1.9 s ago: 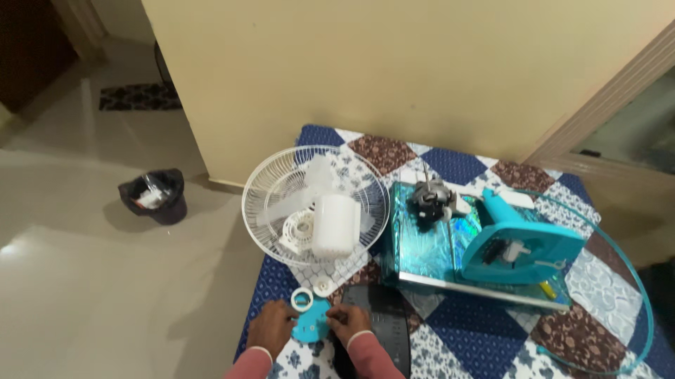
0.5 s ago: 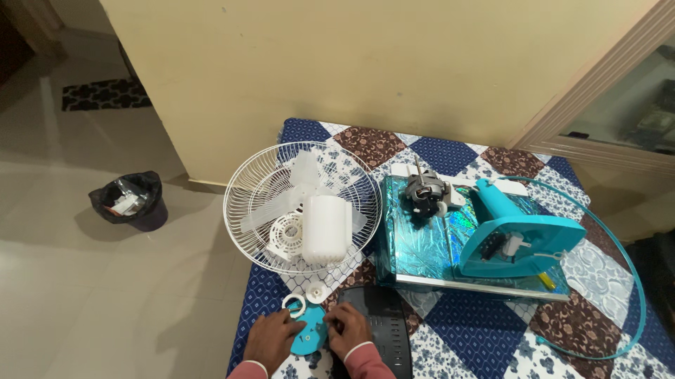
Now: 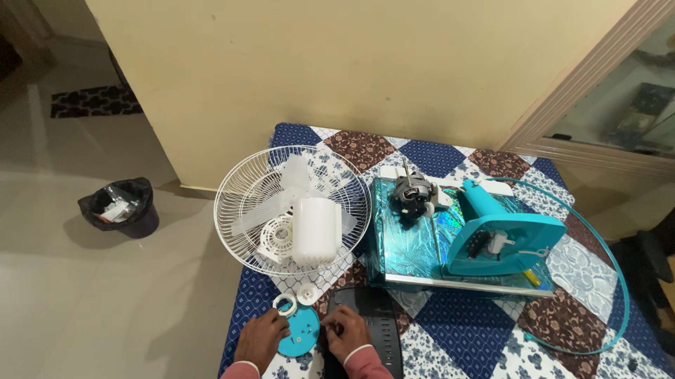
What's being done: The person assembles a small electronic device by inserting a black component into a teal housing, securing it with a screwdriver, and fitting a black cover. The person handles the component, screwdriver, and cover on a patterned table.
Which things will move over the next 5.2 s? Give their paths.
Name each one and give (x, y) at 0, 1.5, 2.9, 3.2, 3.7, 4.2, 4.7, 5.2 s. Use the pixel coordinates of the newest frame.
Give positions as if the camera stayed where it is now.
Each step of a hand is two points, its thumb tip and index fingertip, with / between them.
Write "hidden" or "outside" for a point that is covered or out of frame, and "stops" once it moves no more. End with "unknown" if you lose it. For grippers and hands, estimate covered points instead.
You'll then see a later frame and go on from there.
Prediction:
small metal screw: hidden (396, 309) (499, 272) (499, 265) (509, 266) (493, 249) (485, 247) hidden
left hand: (289, 332)/(286, 327) (399, 307)/(397, 298) (506, 286)/(500, 281) (508, 269)/(510, 247) (491, 246)/(493, 239) (509, 247)/(510, 237) (510, 239)/(507, 238) (510, 241)/(506, 237)
right hand: (330, 327)/(325, 324) (400, 317)/(398, 315) (505, 273)/(501, 269) (502, 269)/(499, 266) (510, 269)/(508, 268) (498, 254)/(496, 251) (490, 251)/(485, 249) (491, 247)/(486, 245)

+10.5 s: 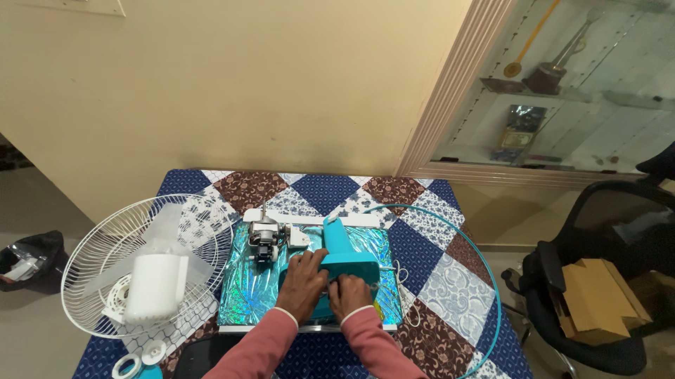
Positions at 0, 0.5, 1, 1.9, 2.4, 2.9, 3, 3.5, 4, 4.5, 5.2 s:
yellow-handled screwdriver: (378, 310) (376, 308) (374, 306) (351, 309) (356, 312) (355, 311) (355, 311) (350, 304) (345, 303) (345, 302) (348, 308)
right hand: (332, 279)/(338, 285) (344, 284)/(334, 293) (372, 308)/(379, 299) (355, 313)/(354, 306) (356, 313)/(357, 304) (356, 313)/(357, 303) (355, 313)/(357, 303) (351, 309)/(356, 304) (352, 302)/(344, 309) (343, 308)/(350, 313) (344, 304)/(353, 308)

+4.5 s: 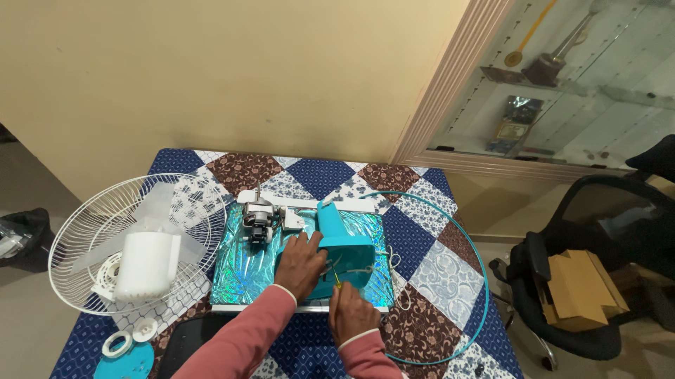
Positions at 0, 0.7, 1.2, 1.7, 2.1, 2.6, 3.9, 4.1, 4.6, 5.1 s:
teal fan base housing: (340, 257) (336, 258) (336, 255) (336, 255) (335, 251) (336, 248) stops
yellow-handled screwdriver: (339, 284) (340, 291) (338, 287) (339, 283) (337, 281) (338, 274) (335, 268) stops
left hand: (322, 267)/(318, 261) (323, 271)/(317, 263) (321, 268)/(316, 263) (321, 268)/(315, 265) (316, 266)/(314, 260) (318, 260)/(324, 249) (325, 264)/(324, 234) stops
right hand: (336, 291)/(342, 297) (337, 288)/(345, 292) (344, 282)/(333, 293) (339, 287)/(347, 291) (347, 278)/(340, 290) (336, 280)/(342, 283) (338, 273)/(337, 282) (339, 273)/(338, 281) (335, 274)/(342, 279) (334, 269)/(331, 279)

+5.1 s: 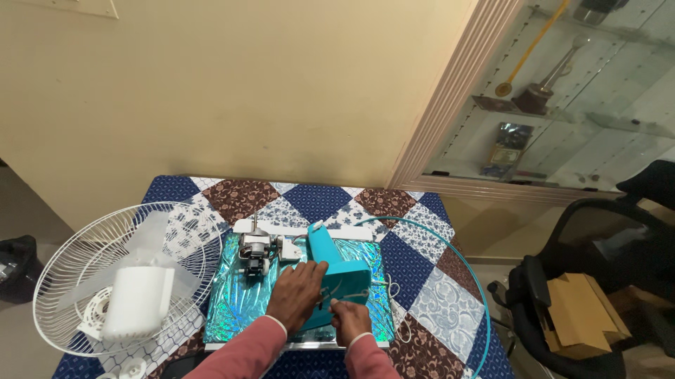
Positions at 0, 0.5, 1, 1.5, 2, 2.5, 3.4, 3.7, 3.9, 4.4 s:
teal fan base housing: (336, 281) (336, 282) (335, 283) (336, 285) (337, 287) (335, 292) (320, 302) (298, 307) (298, 307) (307, 293)
yellow-handled screwdriver: (332, 302) (333, 303) (330, 302) (326, 304) (355, 327) (372, 328) stops
left hand: (321, 296)/(322, 265) (321, 297)/(321, 265) (321, 300)/(322, 266) (319, 299)/(321, 268) (316, 299)/(322, 267) (315, 301)/(321, 267) (302, 307)/(314, 275) (303, 310)/(309, 286) (298, 310)/(300, 278) (288, 296)/(281, 263)
right hand: (333, 299)/(330, 310) (336, 297)/(333, 306) (330, 305)/(334, 312) (329, 298)/(323, 307) (346, 331)/(346, 328) (369, 332)/(371, 323) (371, 335)/(378, 310) (381, 328)/(395, 312) (362, 317)/(373, 304) outside/(567, 366)

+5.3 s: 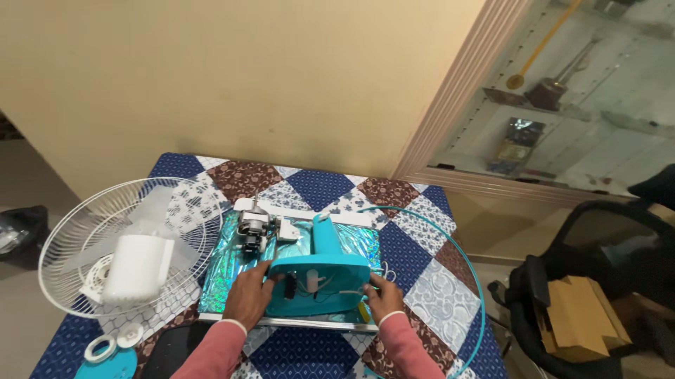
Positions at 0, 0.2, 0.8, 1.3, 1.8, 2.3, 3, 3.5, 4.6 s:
black vented base cover: (174, 351) (174, 351) (174, 351) (174, 351) (174, 351) (174, 351) outside outside (344, 373)
left hand: (278, 275)/(275, 264) (276, 276)/(279, 260) (275, 280)/(274, 266) (267, 289)/(260, 266) (204, 336)/(198, 324) (157, 365)/(157, 360) outside/(158, 378) (174, 350)/(184, 349) outside/(343, 350)
right hand: (364, 289)/(366, 275) (367, 286)/(365, 274) (374, 276)/(373, 268) (362, 300)/(366, 274) (362, 304)/(370, 283) (266, 368)/(264, 349) outside/(237, 378) outside (358, 354)/(356, 332)

